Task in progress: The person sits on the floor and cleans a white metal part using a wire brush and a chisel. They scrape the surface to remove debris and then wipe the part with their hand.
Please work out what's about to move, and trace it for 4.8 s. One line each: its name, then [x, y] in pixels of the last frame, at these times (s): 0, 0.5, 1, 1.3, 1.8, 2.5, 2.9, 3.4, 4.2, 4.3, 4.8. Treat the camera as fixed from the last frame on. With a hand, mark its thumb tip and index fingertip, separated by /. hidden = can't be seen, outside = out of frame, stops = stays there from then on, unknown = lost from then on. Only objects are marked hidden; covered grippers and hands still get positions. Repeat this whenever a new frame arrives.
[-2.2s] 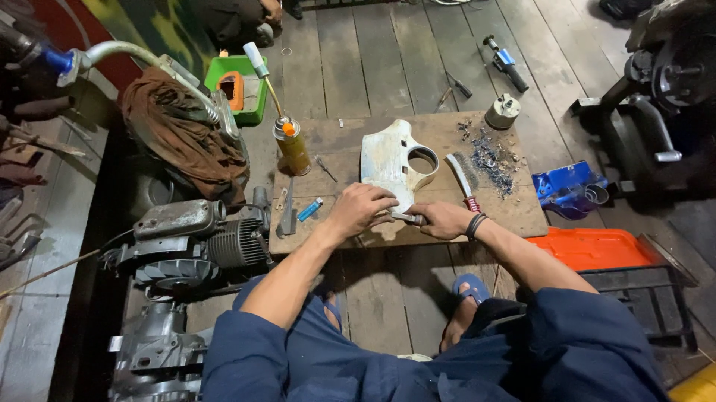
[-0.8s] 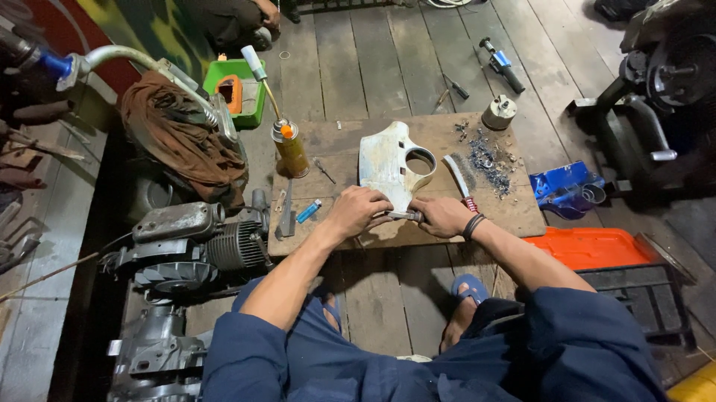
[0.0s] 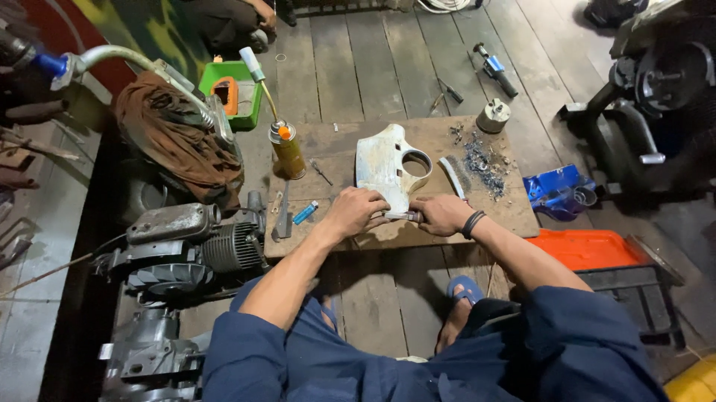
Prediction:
small metal chisel scraper: [406, 217] [434, 200] [448, 186] [442, 179] stops
left hand: [388, 218]/[383, 207] [384, 213]/[376, 211] [373, 218]/[362, 220] [375, 215]/[370, 213] [377, 212]/[372, 209] [377, 213]/[372, 204] stops
right hand: [417, 224]/[413, 209] [445, 214]/[445, 203] [450, 198]/[460, 188] [445, 191]/[455, 181] [441, 192]/[452, 180] [439, 193]/[451, 182] [438, 194]/[450, 183] [437, 194]/[450, 183] stops

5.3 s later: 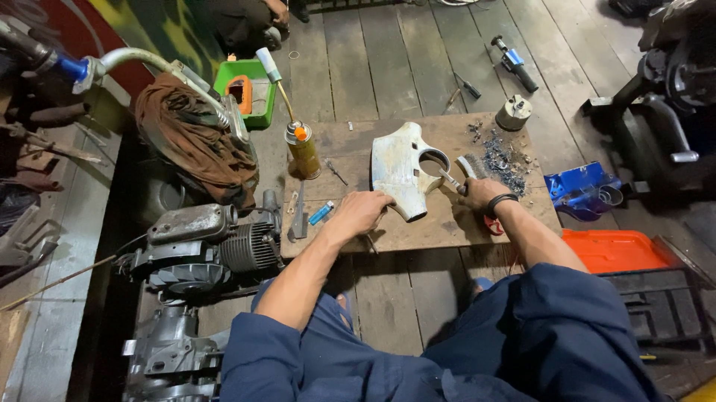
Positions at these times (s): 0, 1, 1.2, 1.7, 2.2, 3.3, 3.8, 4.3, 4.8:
small metal chisel scraper: [458, 185] [458, 186] [457, 185] [458, 185] [459, 186] [471, 198] [476, 208] [490, 223] [505, 227]
left hand: [386, 212]/[388, 206] [390, 215]/[391, 205] [389, 215]/[390, 206] [390, 217]/[389, 210] [392, 215]/[387, 211] [377, 236]/[376, 210] [361, 249]/[373, 232] [378, 287]/[386, 259] [399, 268]/[397, 242]
right hand: [456, 198]/[465, 191] [455, 196]/[464, 191] [455, 198]/[465, 191] [455, 197]/[465, 192] [456, 198]/[465, 193] [478, 212]/[483, 200] [484, 220]/[489, 207] [500, 237]/[503, 222] [512, 243]/[519, 227]

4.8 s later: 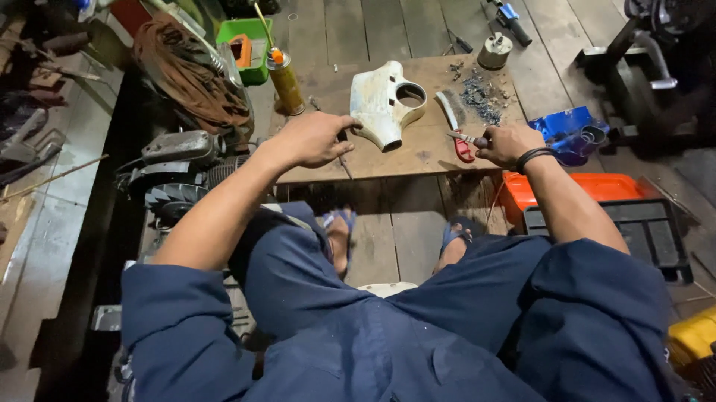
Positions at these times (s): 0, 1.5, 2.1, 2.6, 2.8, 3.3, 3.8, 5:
small metal chisel scraper: [472, 140] [477, 147] [473, 148] [470, 146] [470, 146] [473, 147] [478, 149] [463, 154]
left hand: [352, 147]/[355, 128] [348, 161]/[348, 141] [349, 161]/[348, 145] [344, 165]/[340, 148] [346, 165]/[344, 147] [346, 166]/[344, 148] [355, 165]/[353, 150] [345, 152]/[338, 151]

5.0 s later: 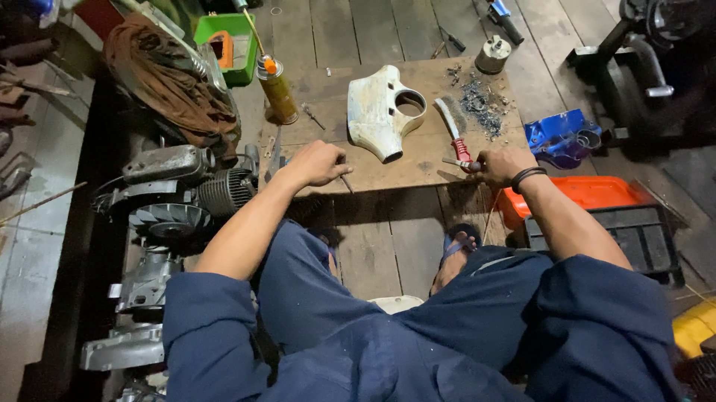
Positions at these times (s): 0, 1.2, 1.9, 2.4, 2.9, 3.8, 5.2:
small metal chisel scraper: [467, 165] hidden [447, 151] [433, 143] [407, 140] [368, 118] [436, 100]
dark metal pliers: hidden [325, 133] [335, 131] [336, 131] [359, 124] [349, 96] hidden
left hand: [348, 169]/[340, 168] [337, 121]/[323, 120] [346, 126]/[335, 130] [347, 132]/[338, 132] [373, 129]/[358, 131] [363, 89]/[365, 94] [375, 153]/[366, 142]
right hand: [474, 175]/[483, 163] [440, 140]/[451, 134] [444, 149]/[447, 145] [425, 140]/[433, 135] [403, 144]/[405, 138] [366, 137]/[379, 139] [445, 107]/[448, 102]

